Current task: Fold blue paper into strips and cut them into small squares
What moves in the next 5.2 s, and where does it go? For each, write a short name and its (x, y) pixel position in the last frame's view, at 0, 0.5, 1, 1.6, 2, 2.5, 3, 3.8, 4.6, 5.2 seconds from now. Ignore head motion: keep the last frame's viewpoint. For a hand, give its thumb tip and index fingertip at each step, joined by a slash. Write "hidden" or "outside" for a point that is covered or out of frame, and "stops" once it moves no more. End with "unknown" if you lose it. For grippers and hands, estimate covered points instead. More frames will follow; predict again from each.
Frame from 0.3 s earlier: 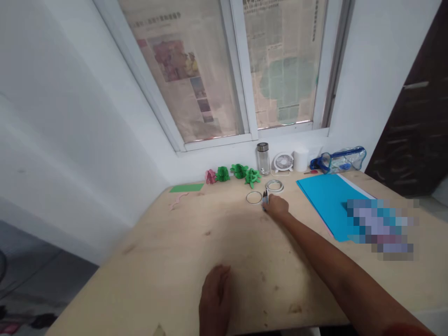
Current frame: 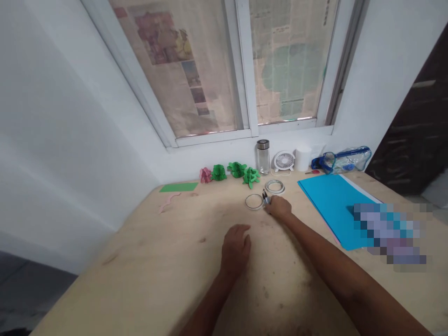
blue-handled thread snips: (269, 202) (276, 202) (293, 230) (324, 240) (324, 244) (326, 246) (333, 247) (365, 221) (362, 215) (360, 212)
thin tape ring: (253, 201) (261, 206) (256, 245) (249, 234) stops
blue paper sheet: (336, 207) (336, 207) (336, 207) (336, 207) (336, 207) (336, 207) (336, 207) (332, 202) (330, 201) (327, 199)
left hand: (245, 238)/(251, 229) (265, 217)/(265, 219) (271, 254)/(278, 246) (257, 252)/(265, 240) (258, 251)/(268, 237) (259, 247)/(267, 233) (319, 215)/(317, 215) (321, 217)/(321, 219) (319, 215)/(318, 217) (314, 209)/(317, 213)

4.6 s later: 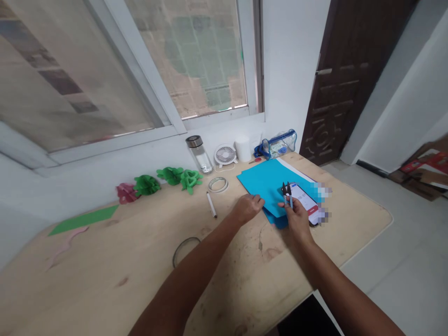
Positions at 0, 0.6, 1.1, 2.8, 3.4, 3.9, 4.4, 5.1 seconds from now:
blue-handled thread snips: (288, 196) (289, 192) (293, 189) (224, 188) (205, 203) (201, 265) (231, 218) (242, 196)
thin tape ring: (187, 254) (187, 254) (187, 254) (187, 254) (187, 254) (191, 256) (232, 209) (237, 200)
white pen: (211, 204) (211, 204) (211, 204) (211, 204) (212, 188) (218, 186) stops
blue paper sheet: (270, 187) (268, 185) (259, 194) hidden hidden (69, 187) (157, 249) (184, 272)
left hand: (258, 205)/(258, 206) (253, 201)/(256, 203) (246, 208)/(247, 213) unknown
right hand: (284, 200)/(284, 199) (286, 198)/(284, 197) (290, 193)/(289, 192) (225, 196)/(228, 189) (204, 211)/(207, 205) (206, 262)/(202, 257) (234, 221)/(235, 215) (242, 201)/(243, 194)

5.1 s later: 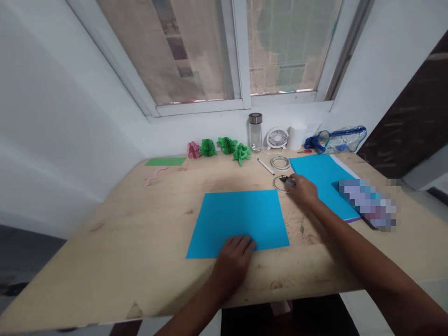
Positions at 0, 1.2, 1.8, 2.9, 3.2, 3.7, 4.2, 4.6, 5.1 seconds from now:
blue paper sheet: (238, 221) (255, 229) (250, 224) (254, 223) (254, 223) (256, 224) (253, 222) (247, 222) (247, 223)
left hand: (250, 250)/(256, 245) (207, 236)/(201, 241) (204, 236)/(199, 224) (247, 246)/(243, 222) (247, 247)/(243, 223) unknown

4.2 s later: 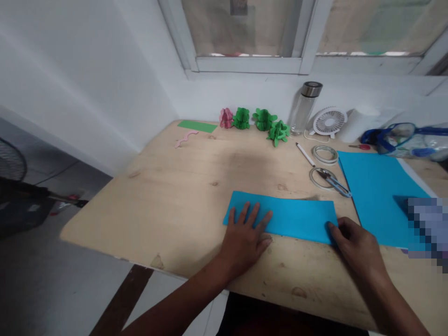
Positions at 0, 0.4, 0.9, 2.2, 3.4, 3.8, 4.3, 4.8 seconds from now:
left hand: (269, 239)/(272, 215) (263, 237)/(270, 216) (263, 236)/(270, 215) (264, 236)/(272, 219) (272, 247)/(276, 221) (272, 246)/(277, 222) (282, 261)/(287, 233) (229, 245)/(230, 221)
right hand: (329, 224)/(332, 232) (311, 235)/(307, 216) (302, 238)/(300, 219) (305, 249)/(304, 227) (275, 246)/(274, 223) (281, 263)/(281, 234) (287, 267)/(286, 237) (288, 266)/(286, 238)

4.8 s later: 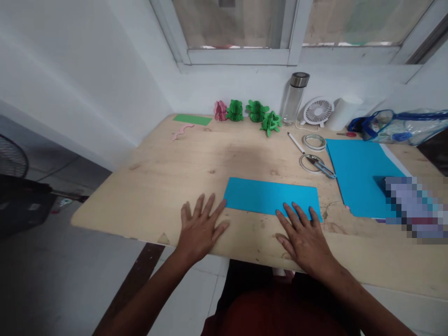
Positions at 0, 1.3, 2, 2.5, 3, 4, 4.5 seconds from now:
blue paper sheet: (272, 199) (270, 199) (269, 199) (267, 199) (264, 200) (265, 204) (261, 205)
left hand: (225, 222)/(226, 202) (254, 225)/(260, 208) (233, 207)/(246, 204) (238, 187)/(239, 192) (245, 184)/(250, 178) (266, 211)/(264, 191) (233, 195)/(226, 181)
right hand: (277, 237)/(276, 214) (300, 236)/(299, 212) (309, 223)/(303, 207) (321, 214)/(315, 209) (303, 191)/(301, 189) (268, 218)/(269, 197) (291, 219)/(295, 196)

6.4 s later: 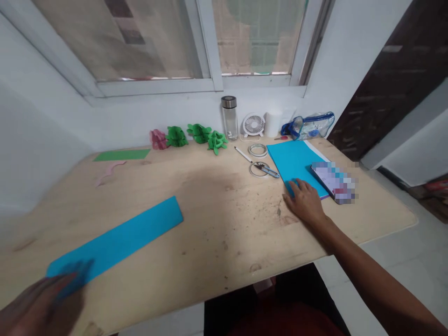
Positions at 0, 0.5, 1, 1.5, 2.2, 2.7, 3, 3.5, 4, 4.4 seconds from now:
blue paper sheet: (156, 233) (121, 239) stops
blue paper sheet: (298, 166) (298, 165) (299, 161) (301, 157) (298, 157) (246, 192) (230, 222) (239, 231) (250, 242) (246, 235)
right hand: (286, 194)/(288, 185) (299, 191)/(298, 196) (305, 182)/(302, 185) (304, 177)/(298, 171) (297, 184)/(306, 169) (306, 186)/(315, 171) (302, 188)/(306, 178) (283, 254)/(276, 259) (298, 234)/(296, 242) (290, 218)/(287, 208)

